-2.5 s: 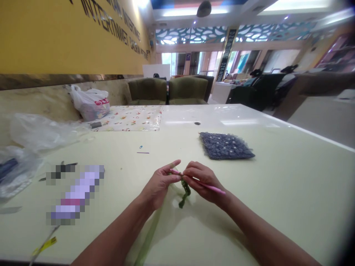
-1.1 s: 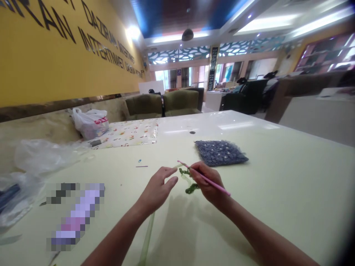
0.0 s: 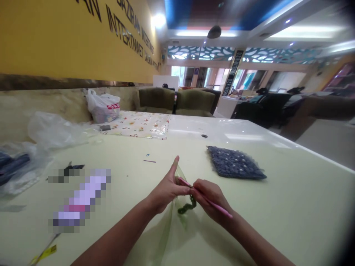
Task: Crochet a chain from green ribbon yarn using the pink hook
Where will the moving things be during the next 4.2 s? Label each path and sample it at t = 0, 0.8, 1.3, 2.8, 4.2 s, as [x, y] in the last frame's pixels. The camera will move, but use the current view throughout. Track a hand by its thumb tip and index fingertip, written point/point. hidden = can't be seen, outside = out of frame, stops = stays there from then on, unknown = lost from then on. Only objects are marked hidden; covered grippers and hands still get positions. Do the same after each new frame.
pink crochet hook: [206, 198] [214, 203] [212, 205] [208, 210] [218, 200]
green ribbon yarn crochet chain: [190, 203] [183, 195] [183, 194] [189, 205] [184, 193]
left hand: [195, 191]/[176, 160] [183, 183]/[179, 161] [185, 183]/[179, 161] [191, 191]/[185, 166] [186, 182]/[179, 157]
right hand: [192, 189]/[198, 199] [200, 191]/[202, 200] [199, 191]/[203, 203] [197, 195]/[198, 202] [204, 188]/[209, 201]

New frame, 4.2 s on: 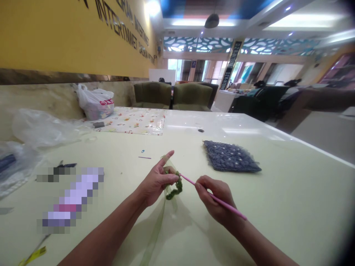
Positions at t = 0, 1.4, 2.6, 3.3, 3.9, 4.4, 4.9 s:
pink crochet hook: [211, 196] [209, 194] [204, 198] [205, 198] [205, 198] [204, 197] [204, 193]
green ribbon yarn crochet chain: [177, 189] [175, 182] [177, 179] [183, 187] [183, 186] [181, 185] [184, 188]
left hand: [179, 178]/[173, 152] [179, 172]/[173, 151] [178, 171]/[175, 155] [180, 173]/[175, 153] [182, 174]/[175, 153] [180, 173]/[174, 153] [184, 177]/[178, 155]
right hand: [197, 183]/[202, 197] [195, 182]/[202, 195] [191, 185]/[197, 197] [192, 184]/[200, 197] [192, 185]/[198, 197] [192, 184]/[198, 196] [191, 182]/[195, 193]

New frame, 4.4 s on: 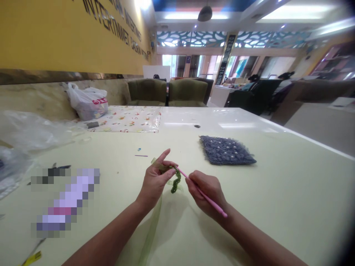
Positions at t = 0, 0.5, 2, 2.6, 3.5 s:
green ribbon yarn crochet chain: [177, 181] [180, 183] [180, 186] [179, 195] [169, 187]
left hand: [176, 169]/[169, 150] [180, 172]/[173, 151] [181, 173]/[171, 149] [183, 183]/[167, 152] [168, 175]/[172, 153]
right hand: [188, 179]/[194, 191] [187, 177]/[191, 188] [188, 177]/[185, 181] [183, 181]/[187, 188] [192, 183]/[193, 193]

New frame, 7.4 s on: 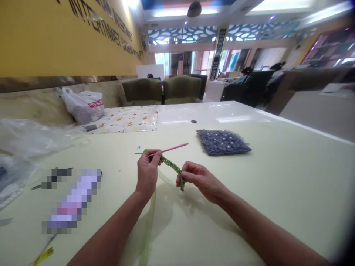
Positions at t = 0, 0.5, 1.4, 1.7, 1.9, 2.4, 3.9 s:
pink crochet hook: [169, 149] [168, 152] [179, 157] [179, 158] [186, 160] [206, 175] [209, 173]
green ribbon yarn crochet chain: [175, 168] [175, 165] [179, 172] [181, 170] [182, 173] [192, 182] [180, 183]
left hand: [163, 152]/[162, 153] [162, 152]/[160, 152] [171, 158]/[170, 159] [171, 159]/[170, 160] [175, 160]/[174, 162] [185, 170]/[185, 154] [178, 174]/[183, 159]
right hand: [180, 173]/[183, 177] [186, 174]/[190, 178] [179, 182]/[177, 170] [180, 178]/[188, 182] [181, 178]/[184, 176] [193, 168]/[187, 173] [200, 167]/[190, 178]

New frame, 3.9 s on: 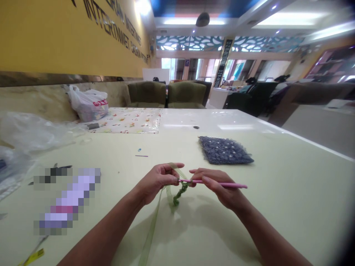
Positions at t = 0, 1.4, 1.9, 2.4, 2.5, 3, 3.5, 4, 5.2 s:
pink crochet hook: [212, 184] [214, 184] [203, 181] [201, 182] [204, 180] [205, 180] [201, 192] [208, 194] [208, 191]
green ribbon yarn crochet chain: [181, 191] [189, 185] [194, 201] [198, 207] [195, 207] [189, 197] [188, 194] [187, 199] [175, 189]
left hand: [179, 181]/[185, 166] [176, 177]/[182, 160] [188, 181]/[187, 163] [187, 181]/[182, 159] [187, 180]/[185, 160] [187, 177]/[180, 157] [188, 180]/[179, 159] [183, 178]/[182, 161] [173, 172]/[175, 158]
right hand: [203, 177]/[192, 187] [201, 177]/[197, 183] [194, 175]/[191, 184] [191, 173]/[193, 183] [194, 172]/[197, 183] [196, 173]/[197, 184] [190, 183]/[192, 192] [195, 183]/[193, 189] [198, 183]/[196, 190]

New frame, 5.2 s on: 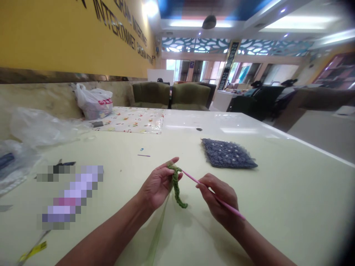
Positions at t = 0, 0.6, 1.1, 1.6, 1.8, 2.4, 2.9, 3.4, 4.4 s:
pink crochet hook: [211, 194] [210, 189] [216, 186] [218, 183] [219, 183] [219, 183] [218, 183] [212, 180] [213, 179]
green ribbon yarn crochet chain: [177, 190] [192, 200] [193, 192] [187, 192] [183, 190] [187, 183] [189, 180] [194, 193] [203, 187]
left hand: [175, 173]/[178, 159] [192, 184]/[190, 167] [188, 176]/[194, 170] [183, 182]/[191, 172] [180, 179]/[188, 169] [181, 180]/[189, 167] [182, 181]/[190, 167] [182, 184]/[191, 167] [178, 180]/[187, 167]
right hand: [201, 185]/[198, 192] [198, 183]/[192, 182] [204, 177]/[195, 179] [207, 176]/[196, 182] [207, 178]/[196, 183] [206, 176]/[197, 183] [205, 175]/[197, 184] [200, 177]/[192, 181] [203, 175]/[200, 186]

